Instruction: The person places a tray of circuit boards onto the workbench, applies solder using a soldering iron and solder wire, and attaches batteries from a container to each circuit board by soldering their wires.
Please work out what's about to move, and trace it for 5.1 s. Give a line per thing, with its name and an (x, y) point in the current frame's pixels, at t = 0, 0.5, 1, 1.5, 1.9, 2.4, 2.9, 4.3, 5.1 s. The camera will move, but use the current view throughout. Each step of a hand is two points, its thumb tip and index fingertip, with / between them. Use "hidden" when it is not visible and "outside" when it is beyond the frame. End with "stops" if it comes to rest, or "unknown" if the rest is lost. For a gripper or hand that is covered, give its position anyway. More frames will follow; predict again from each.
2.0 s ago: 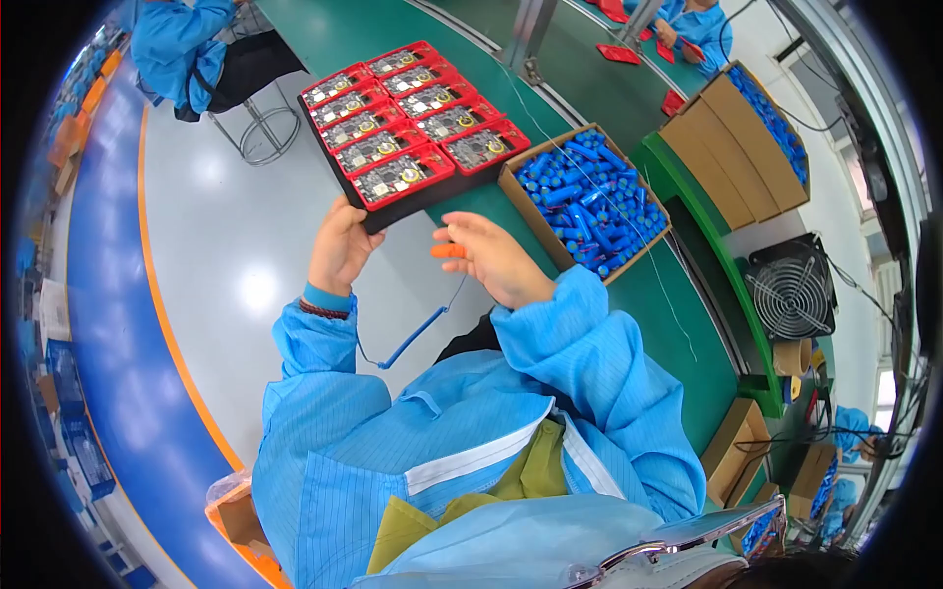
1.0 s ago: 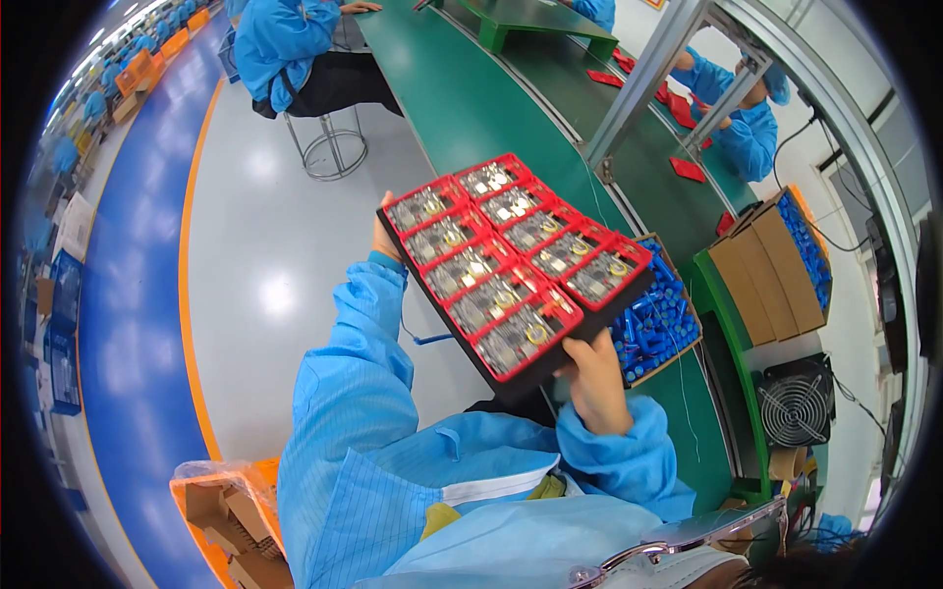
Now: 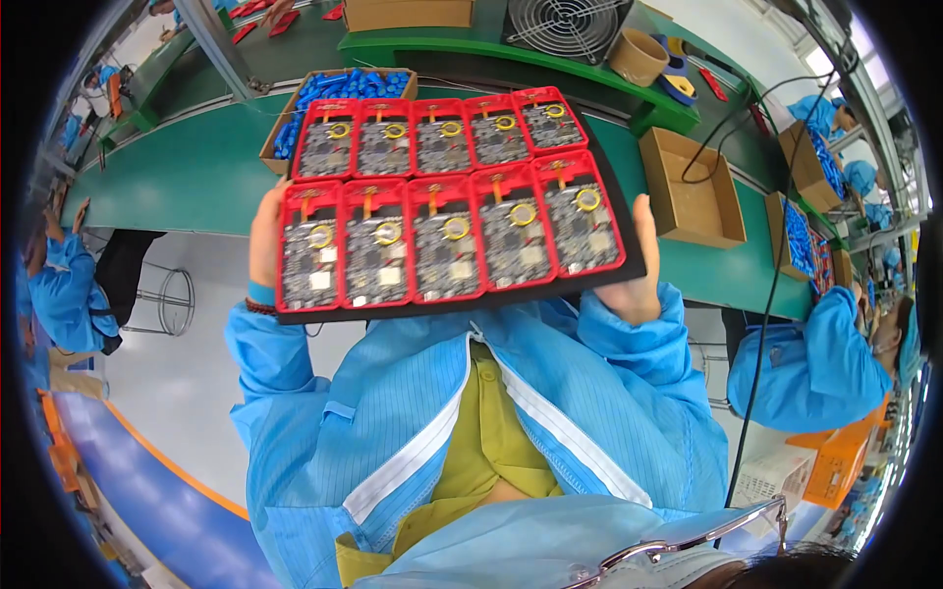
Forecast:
black tray of red-cased circuit boards: (449, 191) (486, 185) (519, 193) (510, 184) stops
black soldering iron: (695, 53) (695, 53) (695, 53) (695, 53) (695, 53) (695, 53) (695, 53) (695, 53) (702, 100)
thin silver solder wire: (323, 113) (323, 113) (323, 113) (323, 113) (323, 113) (323, 113) (323, 113) (341, 141) (327, 181)
left hand: (287, 186)/(313, 173) (394, 226)/(400, 197) (453, 302)/(453, 312) (445, 85)/(445, 85) (458, 77)/(464, 82) (450, 82)/(450, 80) (413, 139)/(411, 136) (457, 158)/(457, 150) (401, 198)/(401, 193)
right hand: (643, 197)/(580, 182) (666, 163)/(620, 137) (619, 107)/(594, 109) (590, 114)/(606, 106) (577, 110)/(576, 108) (576, 112)/(572, 108) (582, 113)/(577, 108) (608, 84)/(604, 80) (708, 91)/(686, 80)

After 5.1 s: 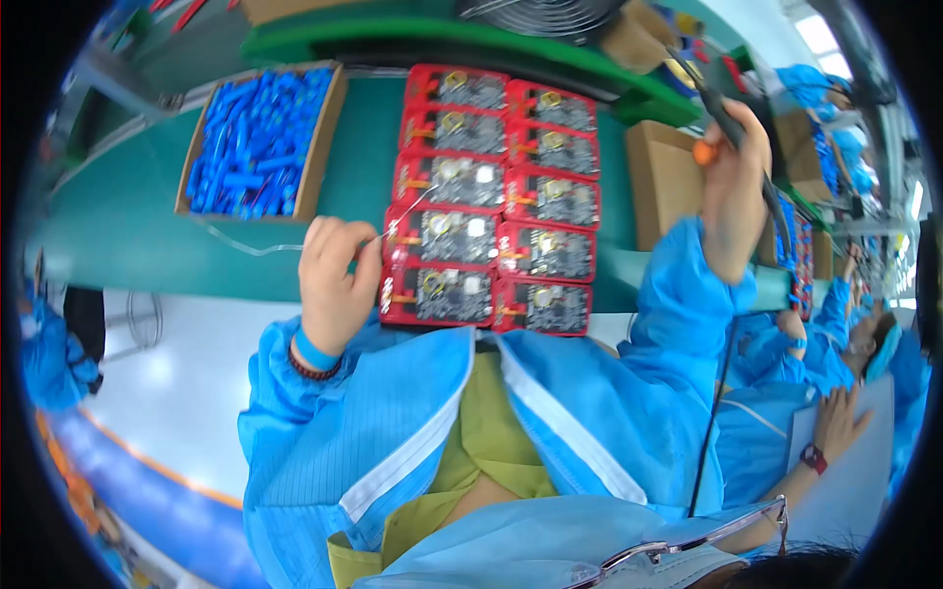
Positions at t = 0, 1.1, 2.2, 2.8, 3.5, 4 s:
black soldering iron: (731, 127) (501, 302) (494, 300) (501, 294) (504, 238) (496, 241)
thin silver solder wire: (280, 247) (268, 315) (269, 307) (269, 305) (276, 259) (279, 257)
left hand: (371, 246)/(370, 244) (369, 317)/(365, 313) (372, 313)/(370, 307) (376, 309)/(372, 304) (382, 245)/(378, 242) (384, 243)/(380, 239)
right hand: (744, 126)/(717, 99) (510, 315)/(500, 290) (505, 315)/(494, 288) (523, 311)/(510, 284) (511, 247)/(498, 228) (505, 248)/(492, 232)

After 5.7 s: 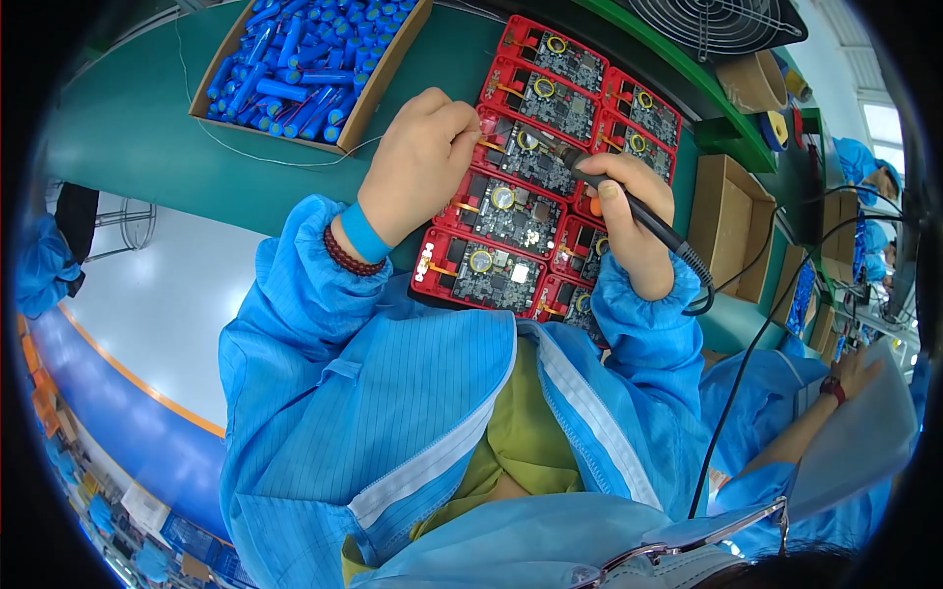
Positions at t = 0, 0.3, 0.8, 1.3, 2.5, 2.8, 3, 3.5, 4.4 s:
black soldering iron: (616, 194) (616, 195) (631, 198) (658, 146) (649, 141) (647, 140) (665, 125) (648, 95) (636, 90)
thin silver solder wire: (312, 165) (314, 163) (314, 159) (286, 175) (282, 176) (280, 179) (279, 182) (257, 205) (421, 74)
left hand: (472, 133)/(470, 132) (474, 131)/(473, 126) (478, 126)/(476, 122) (497, 74)/(495, 68) (499, 77)/(498, 73) (499, 70)/(497, 67) (500, 43)/(493, 41) (518, 33)/(514, 33) (516, 34)/(512, 33)
right hand: (597, 183)/(589, 168) (593, 188)/(585, 170) (607, 189)/(595, 171) (631, 119)/(616, 110) unknown

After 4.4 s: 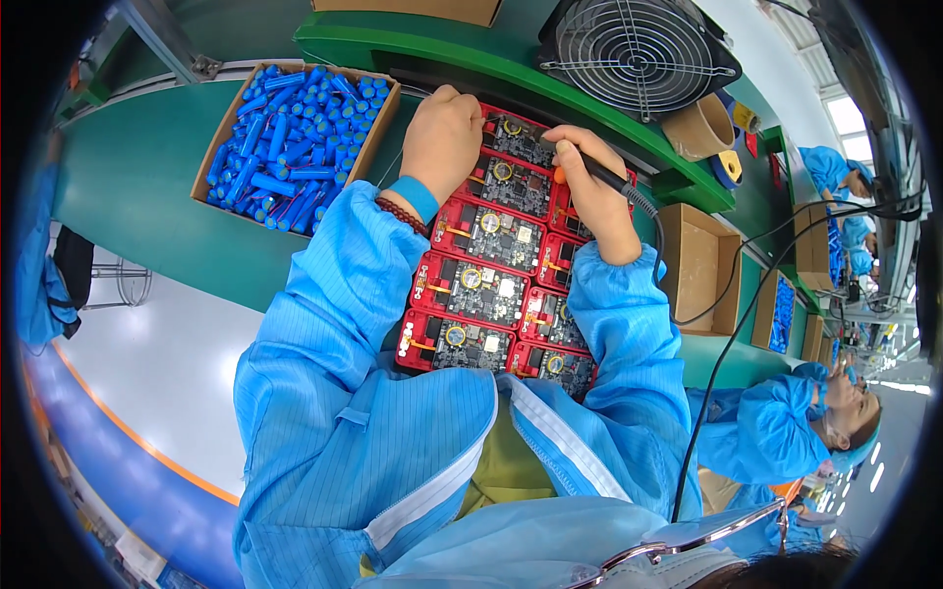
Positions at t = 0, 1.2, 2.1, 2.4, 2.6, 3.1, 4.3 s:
black soldering iron: (586, 161) (594, 168) (602, 171) (595, 210) (599, 235) (673, 230) (656, 209)
thin silver solder wire: (395, 162) (397, 159) (392, 160) (394, 229) (410, 243) (406, 158) (432, 143)
left hand: (477, 117)/(473, 117) (479, 116)/(477, 116) (479, 115)/(476, 114) (521, 202)/(518, 196) (542, 232)/(542, 223) (521, 155)/(518, 152) (537, 142)/(530, 141)
right hand: (560, 144)/(551, 134) (567, 144)/(553, 137) (576, 151)/(561, 138) (561, 201)/(565, 176) (556, 234)/(563, 204) (658, 210)/(655, 196) (640, 188)/(633, 179)

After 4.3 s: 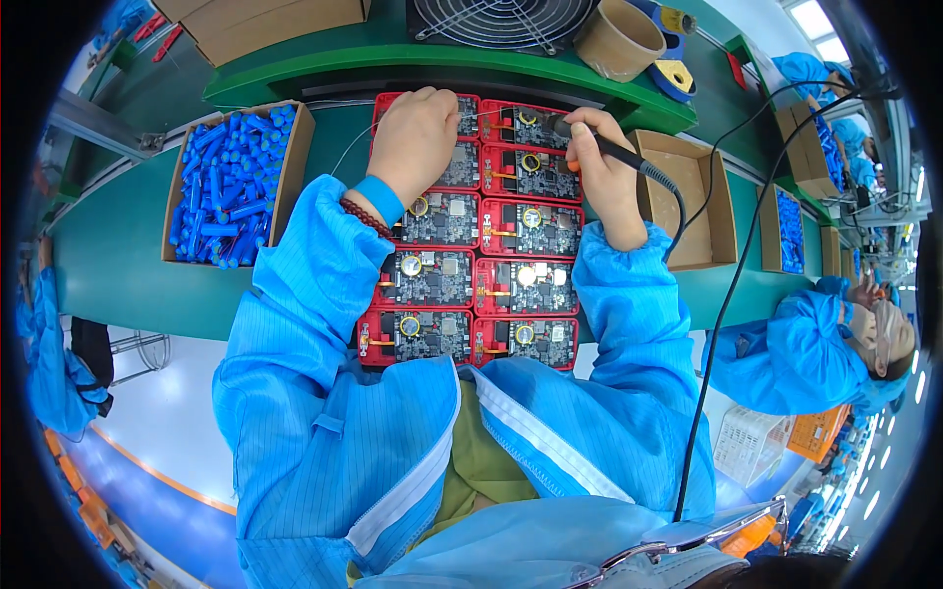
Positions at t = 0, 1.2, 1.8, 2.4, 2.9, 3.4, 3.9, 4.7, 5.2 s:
black soldering iron: (601, 144) (602, 145) (619, 196) (610, 196) (612, 195) (621, 200) (617, 256) stops
thin silver solder wire: (351, 147) (356, 143) (348, 173) (350, 175) (351, 176) (353, 193) (355, 212) stops
left hand: (455, 113)/(447, 113) (460, 115)/(457, 112) (457, 153)/(453, 152) (462, 155)/(459, 154) (464, 156)/(463, 152) unknown
right hand: (576, 126)/(567, 119) (574, 128)/(567, 123) (591, 177)/(584, 168) (579, 179)/(573, 170) (580, 179)/(575, 170) (589, 182)/(582, 172) (597, 245)/(592, 231) stops

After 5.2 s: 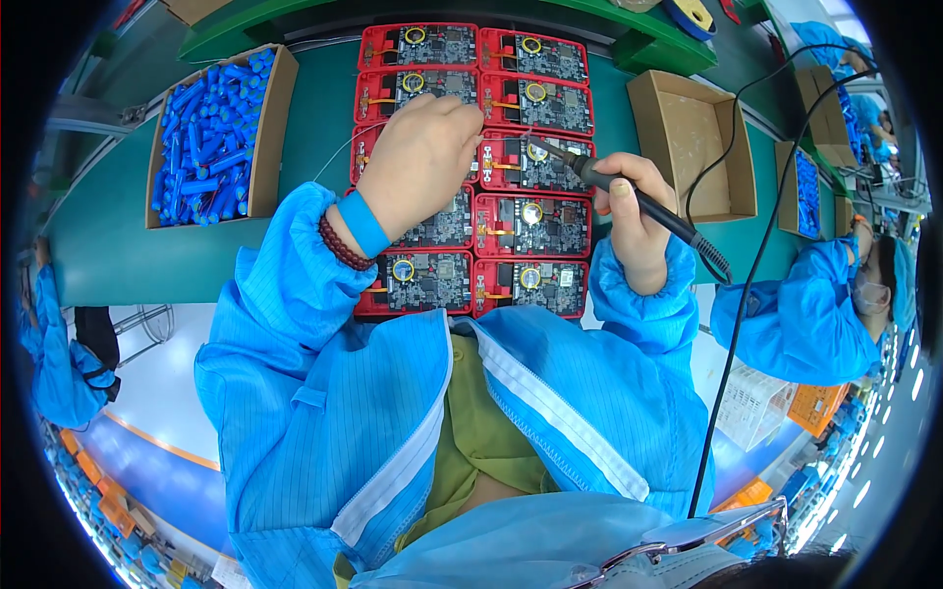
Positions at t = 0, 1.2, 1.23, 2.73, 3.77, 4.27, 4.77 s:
black soldering iron: (631, 197) (646, 251) (645, 257) (625, 263) (622, 320) (624, 321) (634, 320)
thin silver solder wire: (339, 150) (338, 186) (337, 197) (350, 214) (355, 273) stops
left hand: (473, 137)/(469, 131) (472, 178)/(473, 168) (472, 187)/(473, 177) (478, 209)/(478, 201) (465, 277)/(470, 273) (475, 275)/(477, 270) (475, 271)/(478, 265)
right hand: (606, 181)/(600, 169) (641, 251)/(627, 228) (636, 257)/(623, 233) (602, 261)/(598, 242) (599, 322)/(596, 300) (602, 323)/(598, 302) (626, 322)/(612, 296)

